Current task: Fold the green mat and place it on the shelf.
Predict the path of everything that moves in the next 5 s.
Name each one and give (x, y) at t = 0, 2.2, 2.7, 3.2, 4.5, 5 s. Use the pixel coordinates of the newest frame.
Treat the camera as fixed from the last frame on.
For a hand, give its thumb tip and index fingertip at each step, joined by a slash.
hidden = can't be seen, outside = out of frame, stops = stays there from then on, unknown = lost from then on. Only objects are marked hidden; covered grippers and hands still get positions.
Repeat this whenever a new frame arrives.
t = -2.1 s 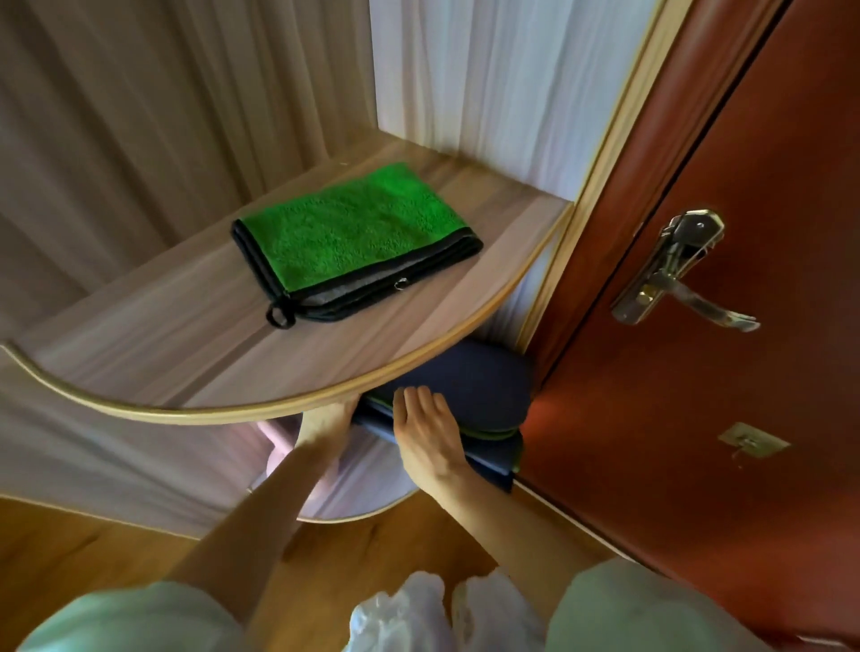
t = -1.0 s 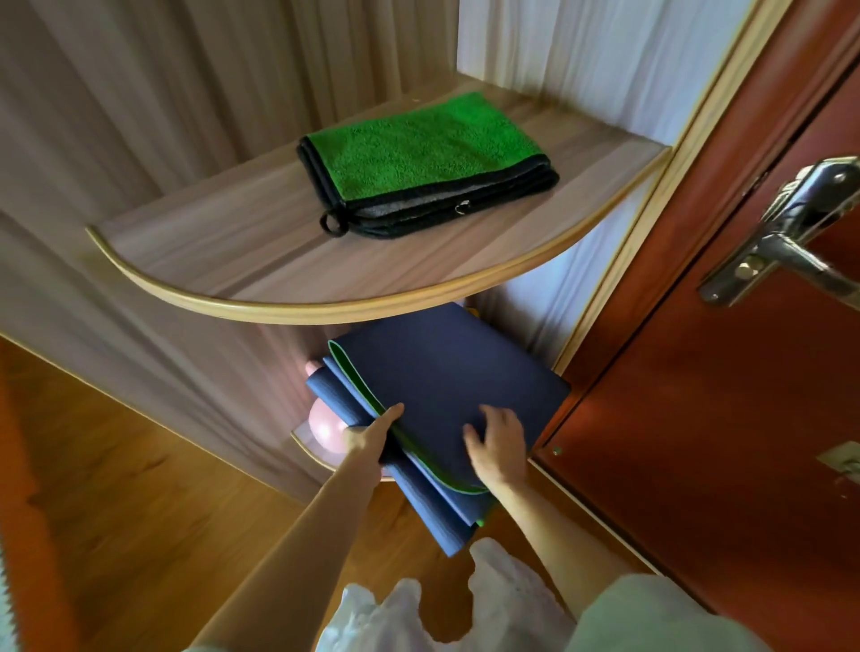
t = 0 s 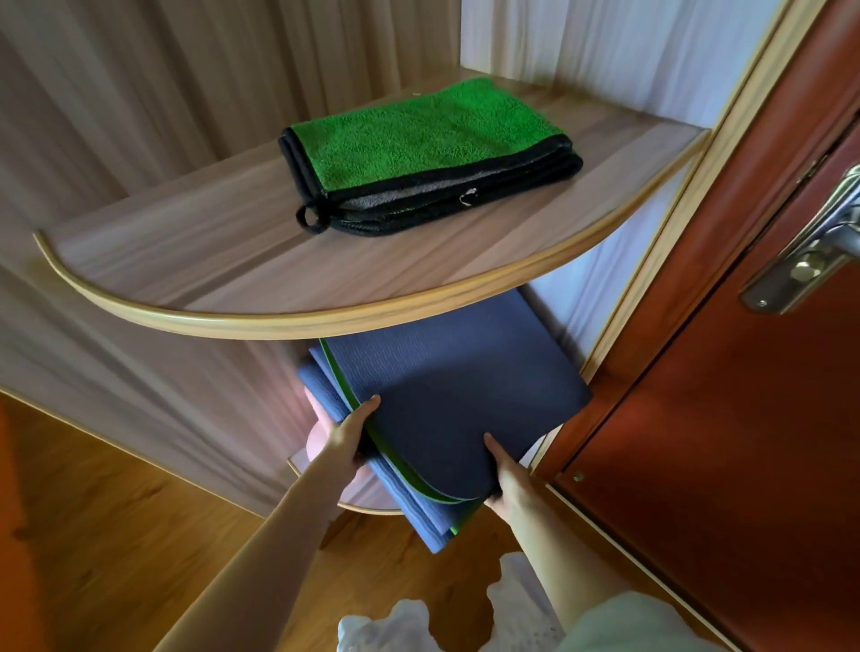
folded blue and green mat: (443, 397) hidden hidden (425, 439) stops
pink kettlebell: (320, 433) (315, 445) (355, 428) (384, 416) (367, 425) (367, 425)
left hand: (386, 395)/(378, 409) (294, 403)/(300, 427) unknown

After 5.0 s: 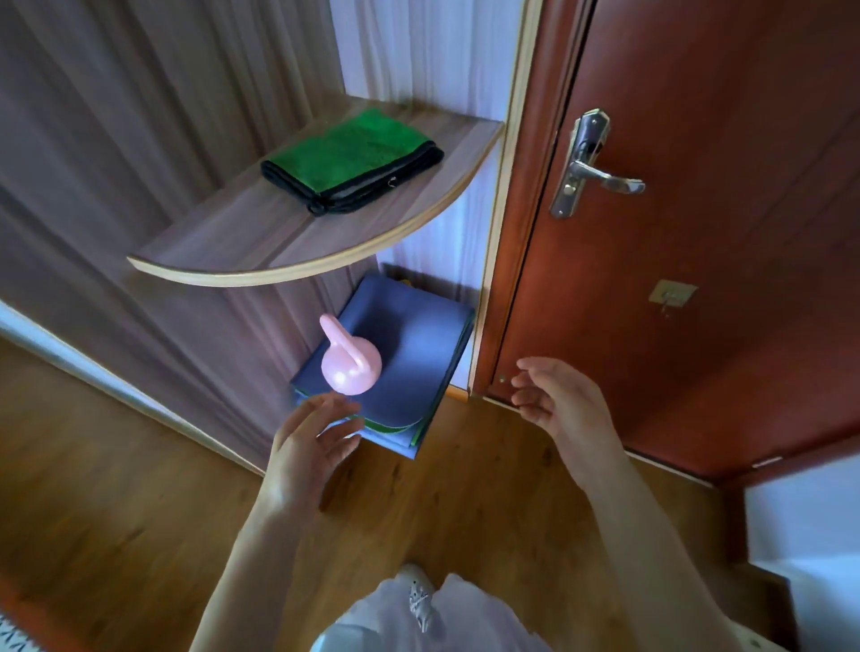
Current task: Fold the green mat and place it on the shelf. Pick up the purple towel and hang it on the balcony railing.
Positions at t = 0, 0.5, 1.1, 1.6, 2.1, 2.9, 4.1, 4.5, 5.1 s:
left hand: (335, 400)/(348, 397) (582, 533)/(601, 542) outside unknown
right hand: (526, 370)/(513, 366) outside outside unknown

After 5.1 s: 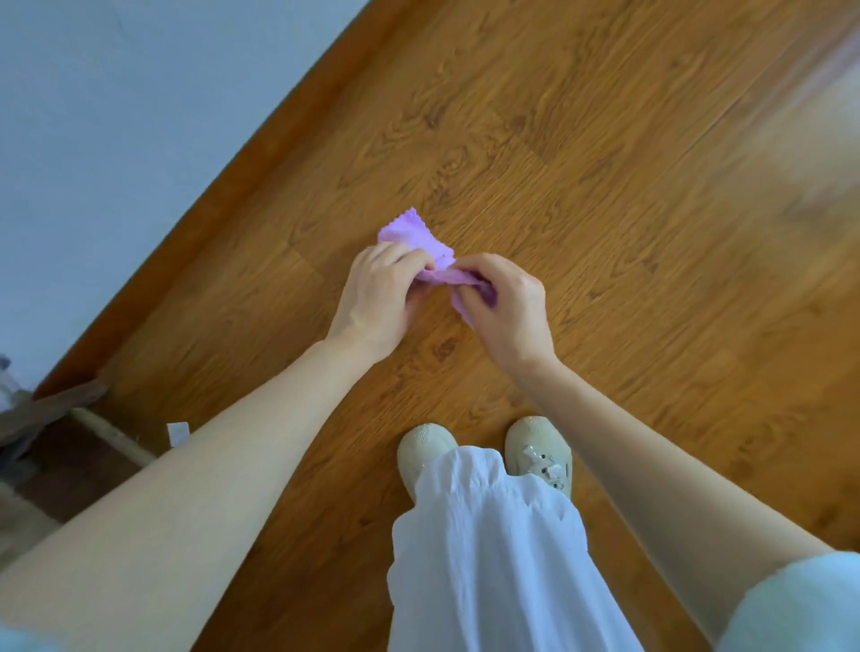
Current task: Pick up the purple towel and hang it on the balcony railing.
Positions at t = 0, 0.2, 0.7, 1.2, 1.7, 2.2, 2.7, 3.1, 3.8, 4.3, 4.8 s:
purple towel: (433, 258) (477, 259) hidden hidden hidden hidden hidden hidden hidden hidden hidden
left hand: (417, 283)/(427, 274) (421, 245)/(430, 243) unknown
right hand: (465, 289)/(451, 276) (523, 235)/(500, 212) unknown

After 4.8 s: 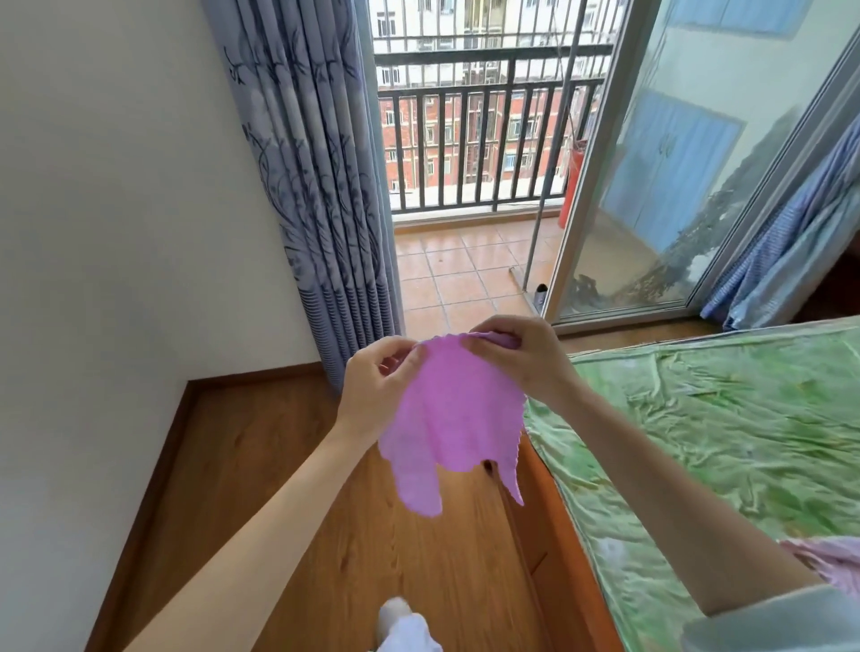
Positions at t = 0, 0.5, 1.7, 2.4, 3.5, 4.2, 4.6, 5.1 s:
purple towel: (453, 414) (427, 302) (458, 144) (457, 102) (440, 66) (481, 23) (488, 8) outside
left hand: (425, 347)/(428, 352) (414, 252)/(416, 256) (450, 110)/(455, 105) (452, 62)/(455, 62) (435, 31)/(434, 30) outside outside outside
right hand: (463, 340)/(464, 344) (442, 249)/(444, 253) (470, 117)/(471, 121) (471, 71)/(471, 73) (444, 25)/(450, 34) outside (497, 4)/(502, 9) outside

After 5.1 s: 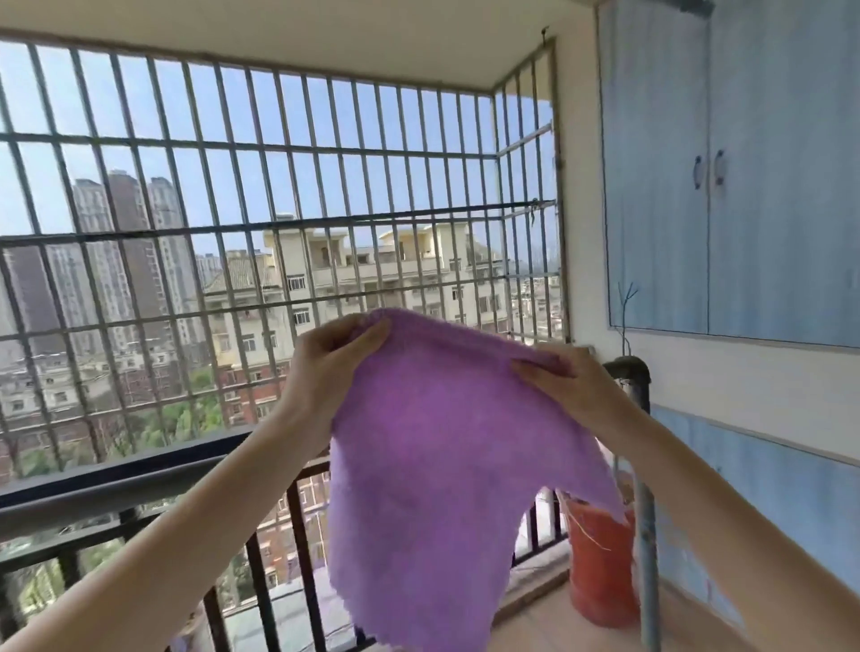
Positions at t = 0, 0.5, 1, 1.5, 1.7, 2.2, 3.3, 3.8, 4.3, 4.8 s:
purple towel: (450, 464) (497, 420) (495, 388) (503, 416) (511, 396) (494, 456) (507, 451) (522, 456) (498, 430) (501, 432)
left hand: (390, 320)/(399, 323) (406, 284)/(412, 297) (404, 292)/(421, 295) (387, 331)/(391, 339) (389, 342)/(398, 348) (378, 381)/(380, 369) (412, 472)/(408, 448) (408, 423)/(412, 416) (386, 407)/(385, 401) (394, 452)/(396, 445)
right hand: (505, 358)/(510, 369) (535, 313)/(544, 337) (563, 334)/(584, 332) (575, 290)/(567, 291) (564, 270)/(564, 274) (519, 349)/(519, 343) (606, 396)/(612, 383) (605, 373)/(601, 366) (589, 339)/(589, 334) (603, 355)/(596, 349)

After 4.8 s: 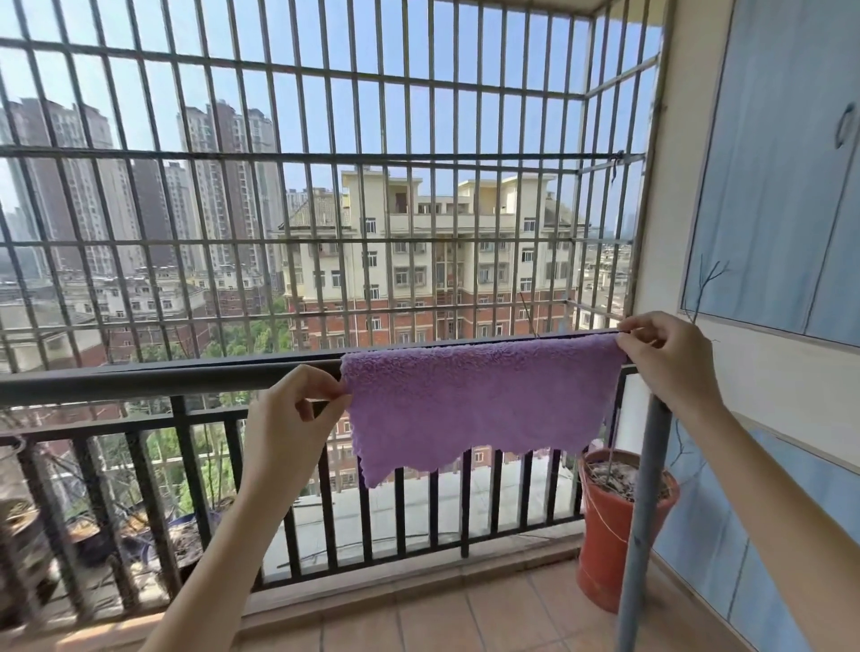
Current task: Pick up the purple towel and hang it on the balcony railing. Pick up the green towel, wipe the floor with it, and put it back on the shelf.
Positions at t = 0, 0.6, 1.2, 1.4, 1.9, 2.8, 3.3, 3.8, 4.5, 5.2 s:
purple towel: (481, 401) (477, 404) (473, 400) (480, 410) (481, 405) (463, 413) (463, 413) hidden hidden hidden
left hand: (349, 399)/(346, 392) (427, 387)/(421, 322) (367, 393)/(379, 345) (365, 442)/(360, 425) (412, 451)/(388, 444) (361, 490)/(359, 475) outside unknown
right hand: (623, 334)/(617, 325) (495, 392)/(482, 332) (553, 389)/(539, 336) (576, 418)/(587, 388) (543, 434)/(560, 396) (558, 472)/(558, 459) (339, 597)/(323, 587) outside unknown

